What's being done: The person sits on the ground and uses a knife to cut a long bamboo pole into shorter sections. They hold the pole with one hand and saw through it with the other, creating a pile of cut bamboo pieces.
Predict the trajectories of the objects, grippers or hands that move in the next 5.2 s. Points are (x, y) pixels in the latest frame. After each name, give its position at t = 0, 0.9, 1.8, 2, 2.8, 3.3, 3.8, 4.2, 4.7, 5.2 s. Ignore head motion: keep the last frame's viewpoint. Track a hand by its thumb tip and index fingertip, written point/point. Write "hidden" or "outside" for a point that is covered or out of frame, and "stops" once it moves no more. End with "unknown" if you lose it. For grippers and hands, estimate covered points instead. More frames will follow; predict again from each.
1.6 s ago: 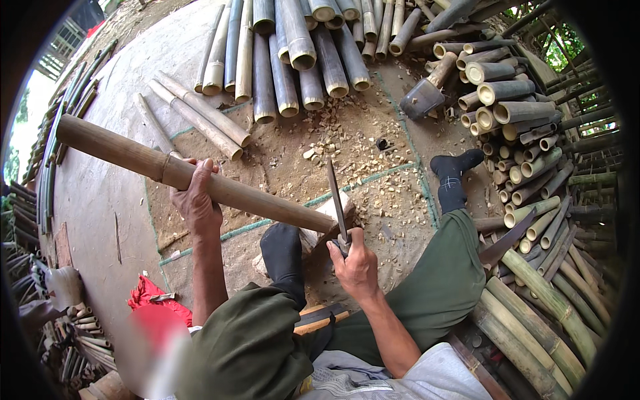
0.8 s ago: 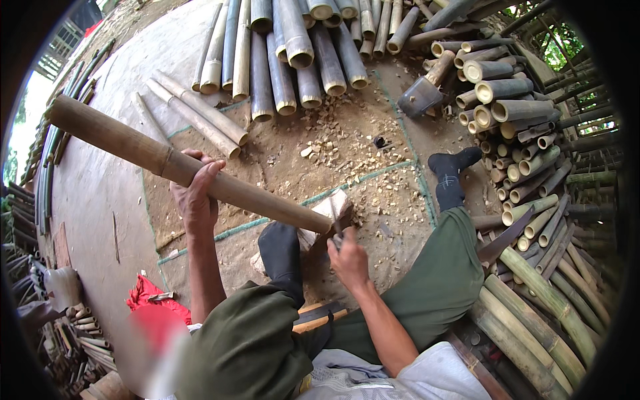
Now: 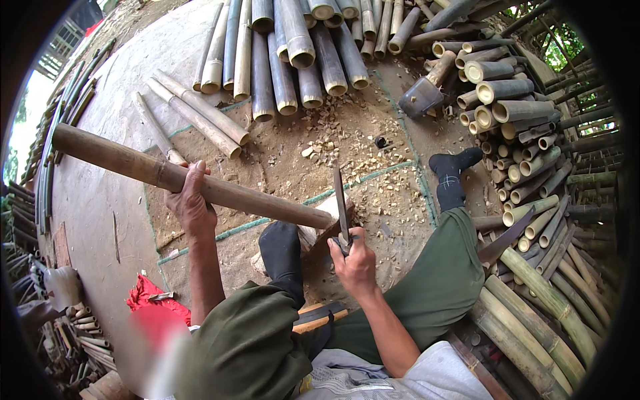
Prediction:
long knife with a dark grip: (342, 212) (338, 221) (334, 220) (331, 212) (326, 208) (339, 210) (340, 215) (341, 217) (333, 216) (328, 210)
left hand: (199, 164)/(186, 163) (205, 160)/(193, 143) (204, 165)/(191, 149) (191, 167)/(178, 166) (203, 165)/(187, 158) (206, 167)/(190, 153) (195, 162)/(181, 169) (198, 163)/(183, 168) (211, 165)/(189, 154) (203, 191)/(187, 167)

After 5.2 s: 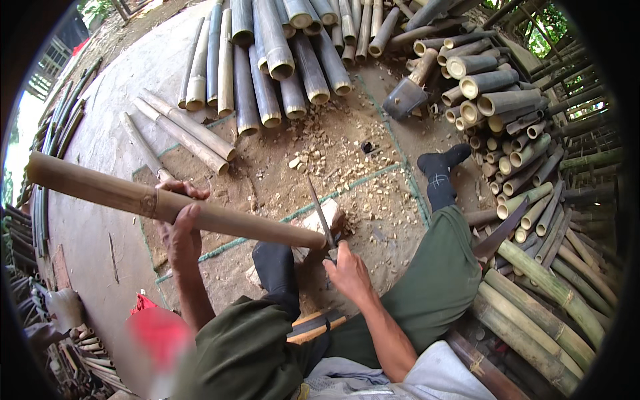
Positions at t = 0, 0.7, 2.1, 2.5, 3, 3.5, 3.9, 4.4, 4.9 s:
brown bamboo tube with a node: (178, 209) (225, 207) (193, 200) (198, 209) (200, 200) (192, 191) (191, 191) (187, 203) (186, 192)
long knife with a dark grip: (323, 219) (354, 230) (332, 229) (324, 213) (332, 229) (328, 220) (327, 215) (320, 211) (330, 213)
left hand: (196, 207)/(179, 184) (194, 221)/(198, 220) (175, 175)/(177, 175) (184, 184)/(177, 188) (193, 177)/(182, 174) (196, 172)/(182, 165) (199, 182)/(188, 165) (181, 177)/(169, 179) (192, 173)/(177, 165)

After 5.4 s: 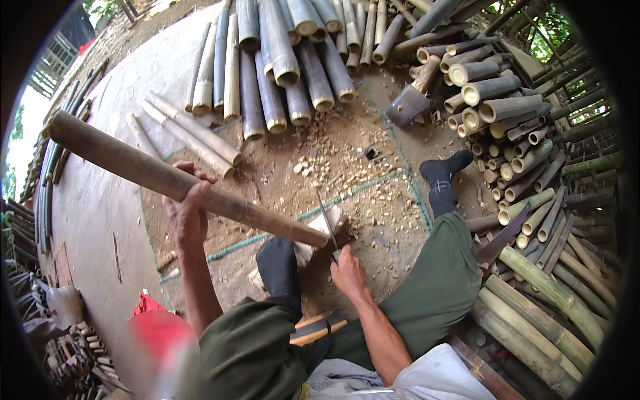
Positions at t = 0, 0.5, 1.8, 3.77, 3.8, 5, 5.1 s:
brown bamboo tube with a node: (190, 190) (195, 193) (195, 192) (180, 205) (179, 205) (178, 190) (177, 188)
long knife with a dark grip: (329, 228) (328, 231) (327, 224) (319, 214) (319, 216) (326, 234) (327, 225)
left hand: (204, 181)/(191, 163) (193, 177)/(179, 170) (198, 180)/(182, 169) (181, 181)/(173, 184) (182, 181)/(174, 185) (194, 175)/(180, 169) (196, 170)/(178, 161)

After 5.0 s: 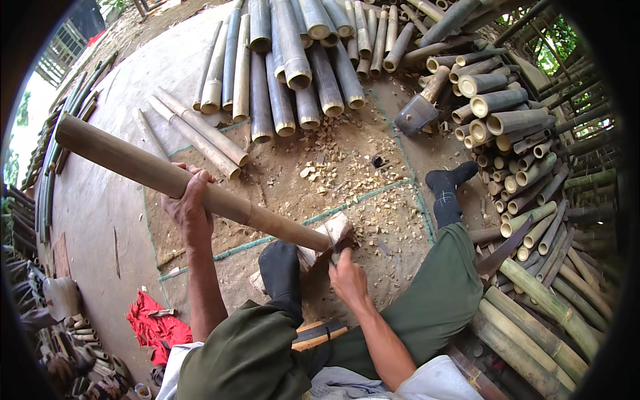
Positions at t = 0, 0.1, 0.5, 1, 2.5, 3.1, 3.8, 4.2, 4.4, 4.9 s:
brown bamboo tube with a node: (194, 191) (193, 189) (199, 196) (203, 210) (166, 176) (184, 151) stops
smooth tan bamboo tube: (193, 136) (193, 136) (193, 136) (193, 136) (193, 136) (193, 136) (180, 132) (239, 179) (234, 189) (203, 212)
long knife with a dark grip: (331, 240) (333, 231) (335, 240) (328, 229) (341, 240) (344, 239) (331, 243) (360, 236) (364, 238) (336, 226)
left hand: (202, 174)/(187, 166) (204, 169)/(186, 159) (195, 180)/(186, 162) (186, 192)/(173, 181) (201, 174)/(184, 180) (217, 175)/(192, 163) (215, 153)/(212, 153) (188, 155)/(200, 156) (198, 159)/(203, 159) (175, 181)/(174, 185)
right hand: (332, 266)/(343, 261) (336, 268)/(348, 260) (340, 267)/(351, 260) (334, 272)/(346, 264) (339, 272)/(348, 265) (342, 272)/(352, 265) (333, 274)/(343, 267) (354, 271)/(363, 266) (357, 276)/(367, 271) (340, 269)/(353, 262)

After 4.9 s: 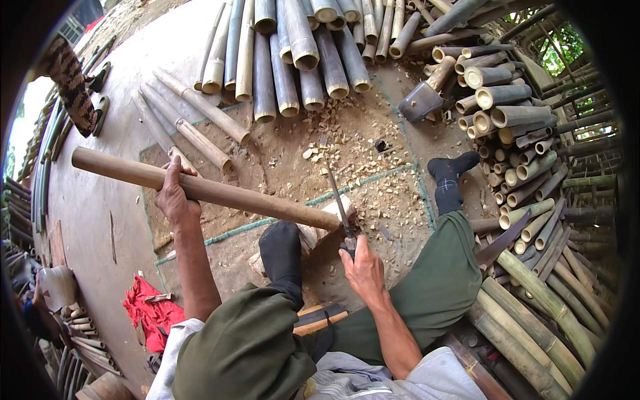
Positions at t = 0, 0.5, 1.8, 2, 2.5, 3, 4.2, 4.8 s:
smooth tan bamboo tube: (205, 190) (200, 185) (195, 192) (190, 196) (188, 195) (187, 191) (192, 197) (188, 198)
long knife with a dark grip: (341, 208) (345, 209) (344, 224) (334, 206) (344, 209) (341, 223) (339, 227) (337, 216)
left hand: (177, 157)/(175, 163) (178, 150)/(173, 153) (172, 160)/(163, 161) (168, 170)/(159, 165) (173, 175)/(164, 162) (177, 175)/(171, 152) (173, 176)/(167, 159) (171, 175)/(160, 171)

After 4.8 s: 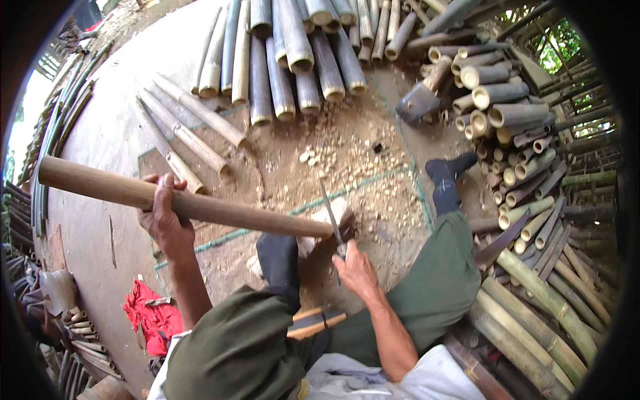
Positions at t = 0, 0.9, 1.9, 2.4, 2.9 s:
long knife with a dark grip: (333, 219) (331, 209) (343, 228) (337, 219) (342, 218)
left hand: (167, 181)/(156, 178) (153, 191)/(147, 185) (179, 189)/(164, 170) (183, 212)/(168, 175) (159, 202)/(154, 179)

